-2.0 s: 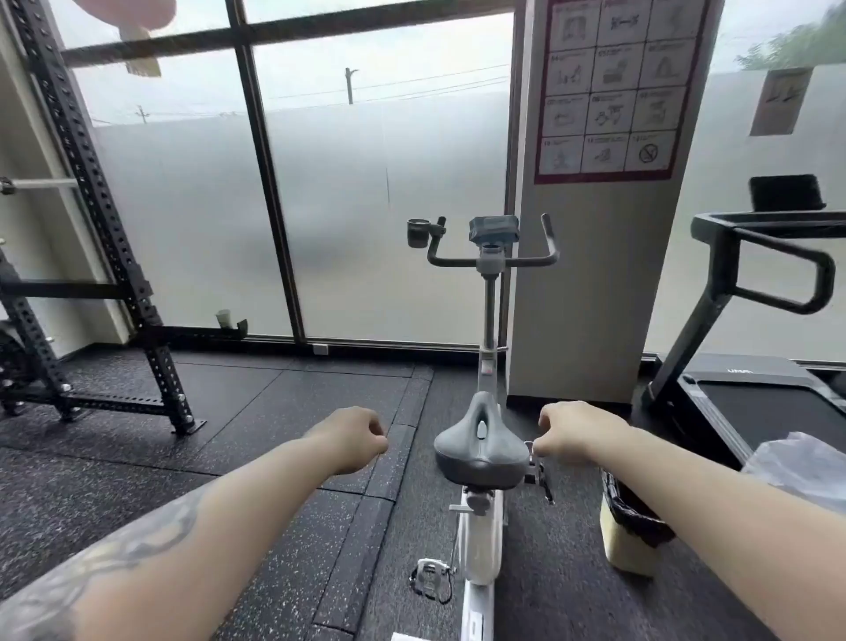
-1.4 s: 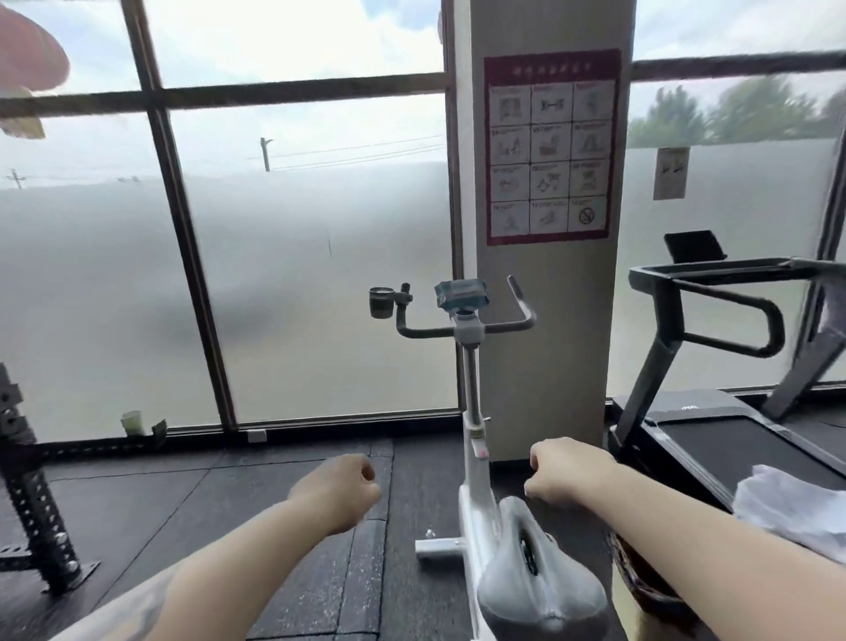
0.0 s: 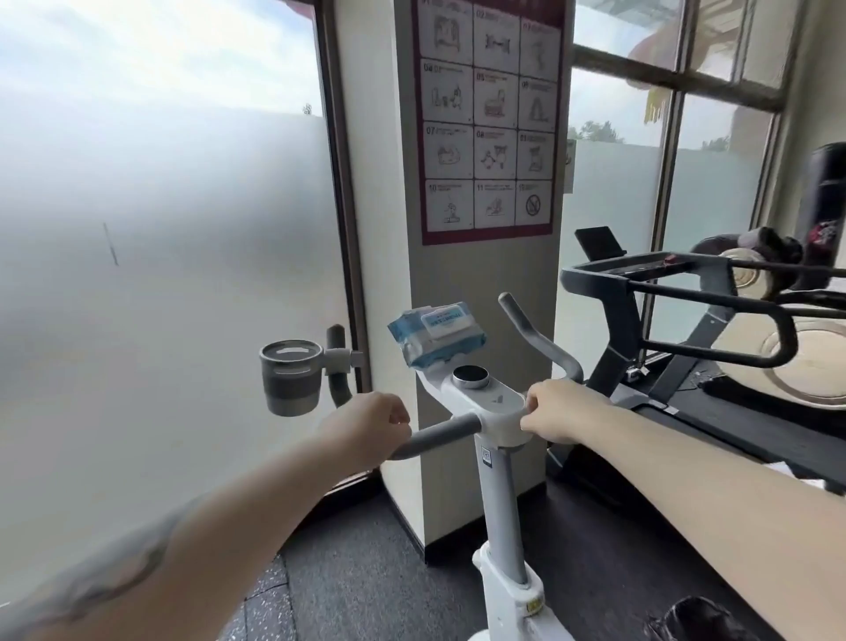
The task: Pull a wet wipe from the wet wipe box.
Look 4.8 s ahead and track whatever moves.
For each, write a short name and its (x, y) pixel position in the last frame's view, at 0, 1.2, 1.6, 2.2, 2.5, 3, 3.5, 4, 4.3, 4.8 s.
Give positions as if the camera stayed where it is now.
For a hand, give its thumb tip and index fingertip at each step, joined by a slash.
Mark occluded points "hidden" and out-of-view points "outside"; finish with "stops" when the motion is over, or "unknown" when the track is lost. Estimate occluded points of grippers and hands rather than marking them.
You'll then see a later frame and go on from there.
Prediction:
left hand: (404, 422)/(410, 422) (424, 345)/(435, 317) (421, 349)/(431, 318) (438, 331)/(436, 299) (437, 332)/(429, 300) (434, 336)/(431, 301) (436, 339)/(448, 313) (436, 337)/(433, 300) stops
right hand: (529, 418)/(528, 415) (447, 337)/(441, 307) (455, 338)/(458, 320) (453, 322)/(455, 319) (437, 326)/(441, 323) (438, 317)/(442, 322) (465, 314)/(450, 311) (448, 324)/(450, 323) stops

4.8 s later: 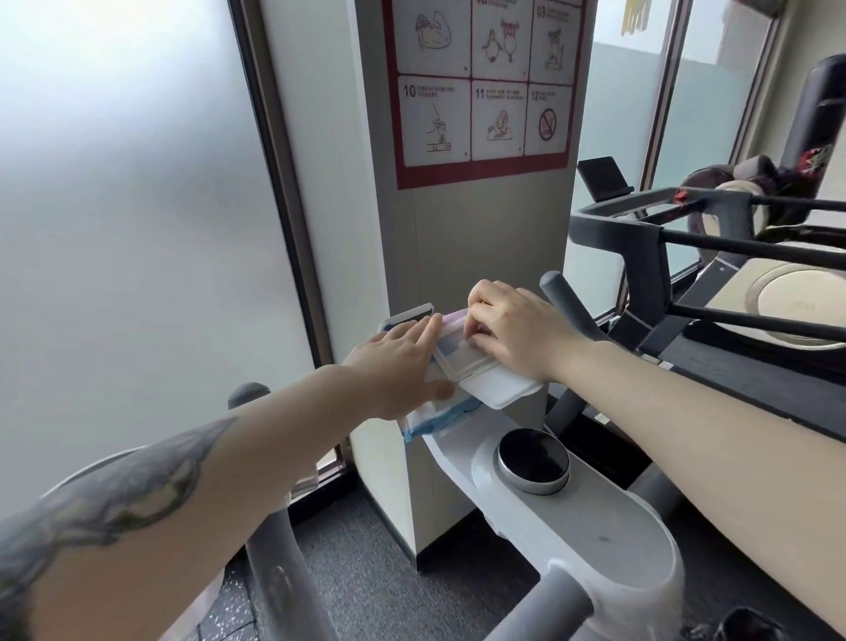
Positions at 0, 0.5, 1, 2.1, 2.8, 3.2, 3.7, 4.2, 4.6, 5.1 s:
blue and white wet wipe pack: (449, 371) (450, 374) (450, 371) (460, 370) (465, 370) (469, 370) (470, 365) stops
white wet wipe: hidden hidden (477, 342) (487, 331) (502, 285) (518, 236) (597, 376) (559, 391) (552, 395) (552, 397)
left hand: (461, 380)/(444, 305) (460, 383)/(443, 305) (461, 380)/(443, 302) (477, 378)/(464, 308) (477, 380)/(467, 314) (462, 354)/(470, 313) (454, 320)/(456, 311) (443, 336)/(459, 337) (485, 342)/(472, 342) (472, 321)/(481, 324)
right hand: (471, 336)/(477, 334) (465, 336)/(473, 333) (493, 333)/(498, 334) (502, 306)/(501, 309) (545, 220)/(535, 223) (595, 137)/(583, 143) (521, 323)/(517, 319) (495, 320)/(509, 328) (501, 306)/(512, 319) (504, 303)/(510, 319)

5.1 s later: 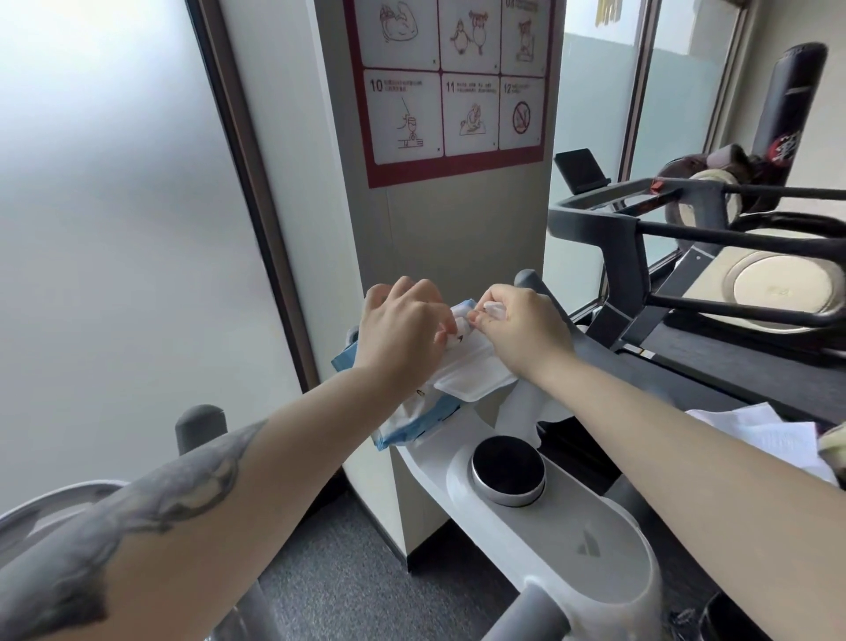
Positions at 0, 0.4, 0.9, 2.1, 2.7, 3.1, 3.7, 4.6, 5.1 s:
blue and white wet wipe pack: (431, 374) (431, 377) (431, 379) (426, 374) (431, 375) (432, 352) stops
white wet wipe: (526, 402) (528, 403) (522, 406) (533, 424) (553, 418) (494, 390) (457, 382) (473, 407) (467, 391)
left hand: (442, 326)/(452, 329) (452, 338)/(459, 338) (453, 316)/(447, 315) (409, 335)/(430, 324) (426, 352)/(441, 343) (503, 349)/(480, 331) (411, 318)/(423, 319) (404, 411)/(407, 406) (416, 370)/(410, 374)
right hand: (474, 305)/(482, 322) (470, 303)/(482, 318) (446, 312)/(471, 329) (470, 333)/(464, 327) (477, 326)/(462, 314) (487, 313)/(463, 285) (488, 330)/(460, 341) (495, 370)/(490, 371) (491, 357)/(469, 359)

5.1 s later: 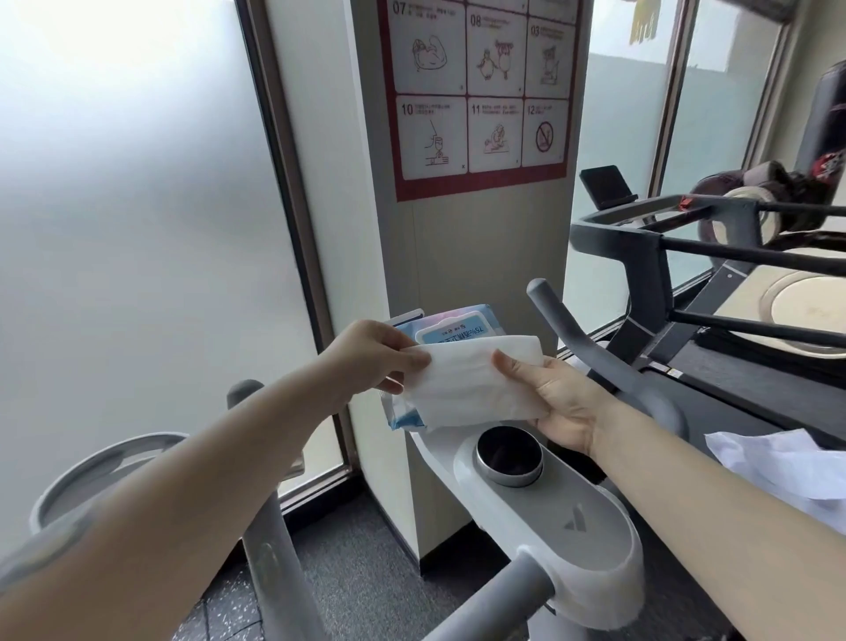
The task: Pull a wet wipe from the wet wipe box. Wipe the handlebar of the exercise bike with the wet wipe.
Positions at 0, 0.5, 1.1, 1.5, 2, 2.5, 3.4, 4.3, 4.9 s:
white wet wipe: (473, 381) (473, 377) (461, 368) (460, 411) (216, 390) (224, 410) (215, 422) (291, 377) (237, 383)
left hand: (428, 360)/(423, 363) (428, 347)/(426, 361) (430, 342)/(428, 341) (223, 381)/(234, 373) (154, 510)/(133, 429) (145, 539)/(94, 435) (218, 506)/(171, 391) (209, 500)/(179, 403) (158, 475)/(191, 453)
right hand: (495, 351)/(476, 354) (491, 346)/(491, 356) (479, 350)/(472, 345) (467, 397)/(449, 393) (220, 429)/(188, 392) (216, 447)/(215, 421) (207, 454)/(203, 408) (281, 335)/(261, 366) (245, 364)/(239, 369)

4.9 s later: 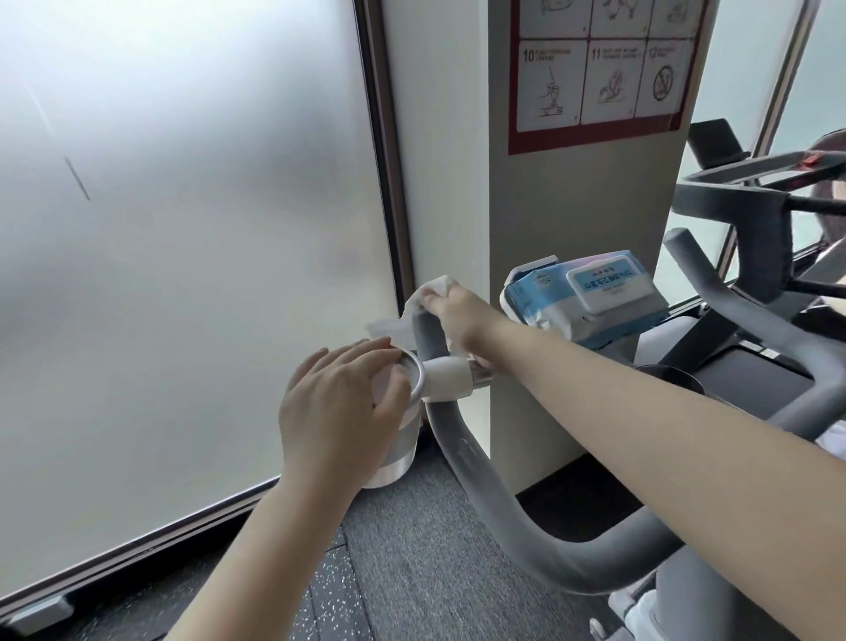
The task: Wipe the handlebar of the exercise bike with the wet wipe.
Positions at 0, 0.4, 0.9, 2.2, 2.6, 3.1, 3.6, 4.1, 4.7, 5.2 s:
white wet wipe: (420, 307) (433, 315) (460, 345) (499, 464) (500, 463) (560, 534) (632, 548) (680, 543) (730, 509) (721, 488)
left hand: (401, 366)/(406, 356) (422, 367)/(403, 345) (378, 360)/(375, 333) (422, 384)/(420, 347) (428, 383)/(421, 349) (467, 500)/(479, 439) (485, 471)/(498, 422) (497, 473)/(491, 415) (523, 496)/(497, 426) (515, 493)/(487, 427)
right hand: (429, 290)/(421, 295) (439, 303)/(419, 314) (452, 384)/(429, 344) (479, 538)/(464, 476) (481, 557)/(467, 478) (520, 607)/(511, 511) (573, 611)/(580, 527) (638, 598)/(634, 515) (669, 560)/(654, 484) (711, 545)/(683, 472)

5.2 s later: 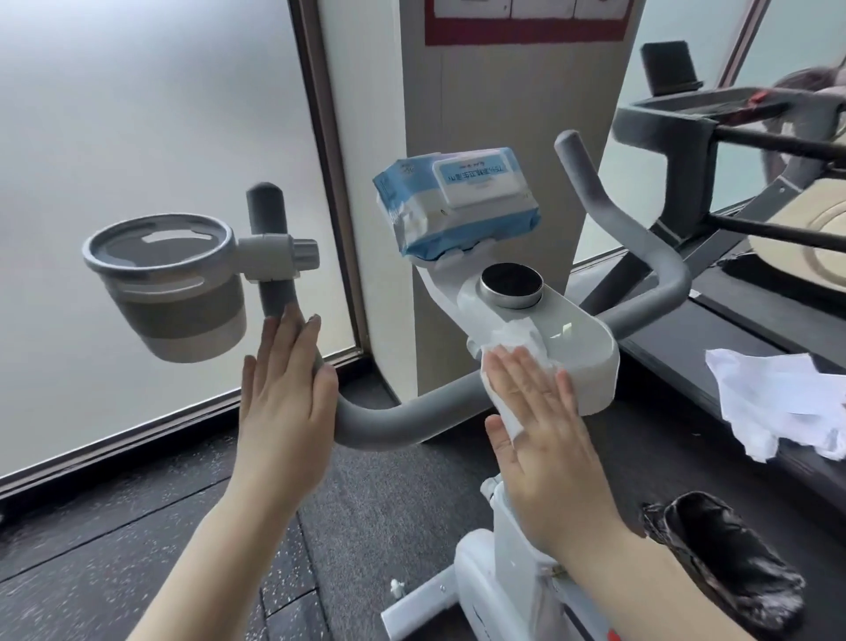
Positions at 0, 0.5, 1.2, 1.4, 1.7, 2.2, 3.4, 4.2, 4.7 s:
white wet wipe: (516, 362) (501, 347) (433, 392) (443, 384) (460, 372) (458, 386) (515, 381) (570, 320) (578, 329)
left hand: (318, 364)/(312, 308) (310, 360)/(326, 322) (305, 367)/(336, 336) (305, 370)/(335, 336) (303, 374)/(329, 332) (303, 373)/(322, 325) (431, 368)/(451, 326) (512, 372)/(493, 330) (473, 406)/(472, 370)
right hand: (495, 410)/(490, 351) (479, 381)/(470, 347) (423, 378)/(420, 407) (352, 403)/(354, 418) (408, 413)/(416, 365) (427, 424)/(432, 377) (540, 367)/(524, 353) (532, 350)/(532, 320) (550, 370)/(534, 338)

